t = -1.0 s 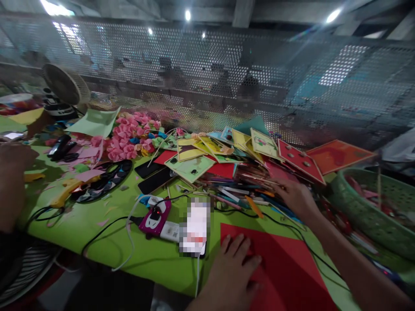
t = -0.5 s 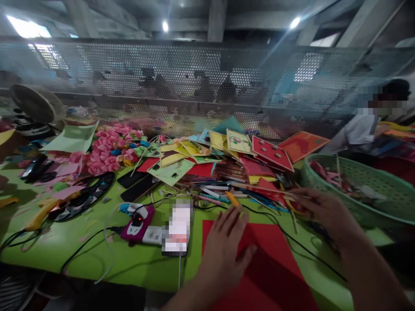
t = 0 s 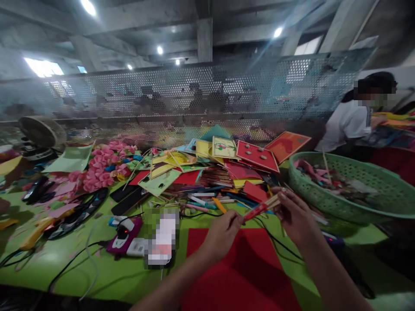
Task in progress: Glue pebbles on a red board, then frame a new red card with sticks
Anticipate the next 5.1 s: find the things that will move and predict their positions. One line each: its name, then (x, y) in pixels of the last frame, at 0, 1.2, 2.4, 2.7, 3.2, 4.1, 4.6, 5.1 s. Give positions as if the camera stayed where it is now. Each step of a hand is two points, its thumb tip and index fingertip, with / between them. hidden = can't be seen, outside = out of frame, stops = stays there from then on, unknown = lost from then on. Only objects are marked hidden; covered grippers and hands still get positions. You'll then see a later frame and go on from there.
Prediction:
red plastic stick wrapper: (255, 212) (246, 208) (243, 214) (244, 213) (244, 216) (240, 216) (237, 215) (228, 205)
bundle of wooden sticks: (270, 203) (255, 202) (263, 204) (263, 202) (266, 205) (268, 202) (278, 200) (310, 209)
left hand: (241, 215)/(241, 226) (239, 214)/(237, 224) (233, 215)/(230, 227) (234, 215)/(230, 227) (231, 217)/(230, 230) (228, 218)/(225, 230) (225, 216)/(222, 227) (215, 209)/(213, 219)
right hand: (276, 192)/(272, 189) (242, 208)/(239, 216) (284, 188)/(277, 191) (271, 194)/(263, 193) (277, 191)/(273, 193) (271, 193)/(270, 198) (282, 188)/(281, 192) (343, 181)/(336, 197)

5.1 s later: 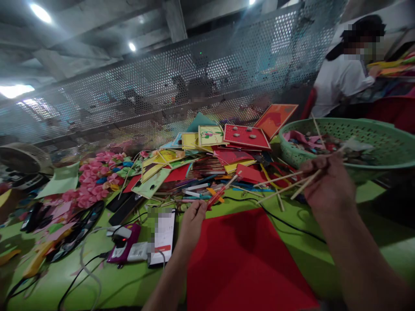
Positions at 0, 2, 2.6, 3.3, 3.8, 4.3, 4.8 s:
bundle of wooden sticks: (300, 181) (276, 177) (242, 181) (239, 185) (238, 183) (226, 171) (208, 180)
right hand: (328, 145)/(324, 163) (253, 175)/(256, 174) (231, 175)/(235, 188) (230, 187)/(230, 192) (230, 189)/(224, 194) (246, 175)/(235, 180) (249, 175)/(240, 184)

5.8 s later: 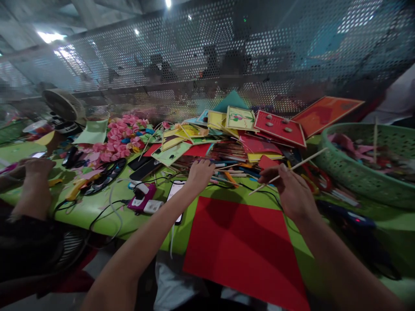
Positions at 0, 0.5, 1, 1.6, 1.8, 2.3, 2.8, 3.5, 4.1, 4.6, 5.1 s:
single wooden stick: (289, 171) (284, 172) (259, 177) (227, 199) (226, 203) (219, 202) (218, 201) (226, 198) stops
left hand: (213, 172)/(212, 170) (228, 180)/(229, 179) (232, 240)/(234, 220) (234, 241)/(228, 219) (230, 233)/(225, 213) (227, 230)/(222, 213) (227, 232)/(221, 215) (224, 228)/(222, 212) (223, 225)/(219, 206) stops
right hand: (280, 164)/(264, 174) (277, 166)/(261, 175) (249, 188)/(245, 193) (240, 202)/(237, 202) (238, 204)/(235, 204) (235, 204)/(228, 202) (235, 204)/(227, 204) (250, 188)/(245, 186) (270, 207)/(260, 204) (272, 211)/(270, 214) (300, 216)/(299, 223)

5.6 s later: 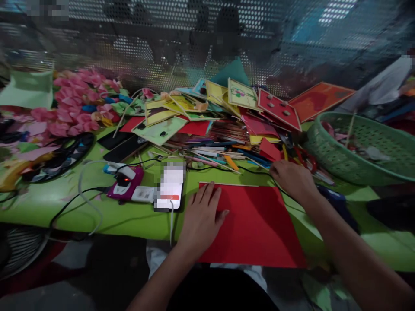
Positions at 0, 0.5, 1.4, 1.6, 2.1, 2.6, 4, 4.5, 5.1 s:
single wooden stick: hidden hidden (279, 219) (280, 217) (268, 210) (267, 209) (265, 217) (262, 215) (262, 215)
left hand: (224, 208)/(220, 189) (225, 210)/(220, 190) (263, 233)/(263, 209) (260, 235)/(261, 210) (246, 233)/(250, 206) (255, 228)/(255, 202) (257, 221)/(260, 197) (257, 220)/(259, 196) (261, 222)/(259, 197)
right hand: (273, 168)/(272, 173) (291, 177)/(292, 181) (305, 261)/(294, 257) (305, 260)/(295, 253) (290, 249)/(281, 244) (286, 247)/(276, 241) (280, 251)/(274, 232) (275, 246)/(271, 232) (275, 246)/(270, 232)

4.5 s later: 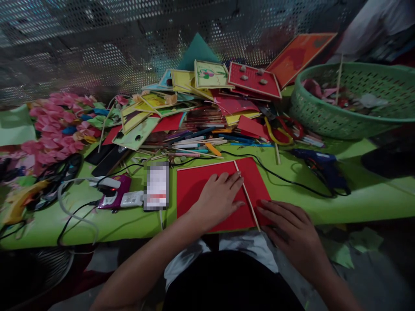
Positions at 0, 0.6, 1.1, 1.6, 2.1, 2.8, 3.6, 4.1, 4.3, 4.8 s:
teal pen: hidden hidden hidden hidden hidden hidden hidden (202, 148) (236, 165) (268, 187)
left hand: (244, 201)/(243, 178) (248, 202)/(244, 179) (249, 202)/(244, 178) (251, 203)/(245, 179) (249, 204)/(244, 181) (246, 203)/(242, 183) (239, 200)/(243, 182) (245, 198)/(241, 177) (220, 176)/(222, 159) (235, 197)/(234, 197)
right hand: (265, 222)/(257, 210) (265, 222)/(258, 210) (266, 222)/(259, 209) (267, 224)/(259, 211) (277, 220)/(266, 204) (199, 151)/(199, 151) (197, 152)/(197, 151) (209, 148)/(206, 147) (235, 165)/(230, 163) (256, 190)/(249, 195)

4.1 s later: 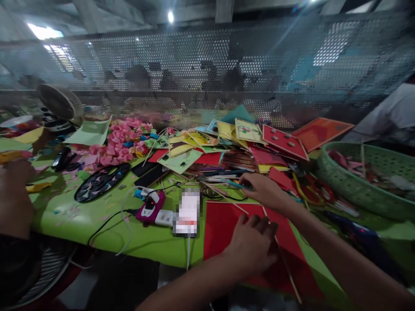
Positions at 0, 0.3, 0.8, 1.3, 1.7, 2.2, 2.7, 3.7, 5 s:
teal pen: (237, 185) (274, 210) (309, 242) (318, 225) (325, 212) (298, 207) (274, 205) (319, 205) (288, 200)
left hand: (280, 249)/(274, 224) (257, 217)/(262, 201) (268, 244)/(267, 245) (261, 243)/(261, 245) (270, 246)/(271, 238) (275, 243)/(272, 236) (275, 243)/(273, 235) stops
right hand: (245, 187)/(241, 185) (275, 210)/(267, 207) (302, 240)/(290, 245) unknown

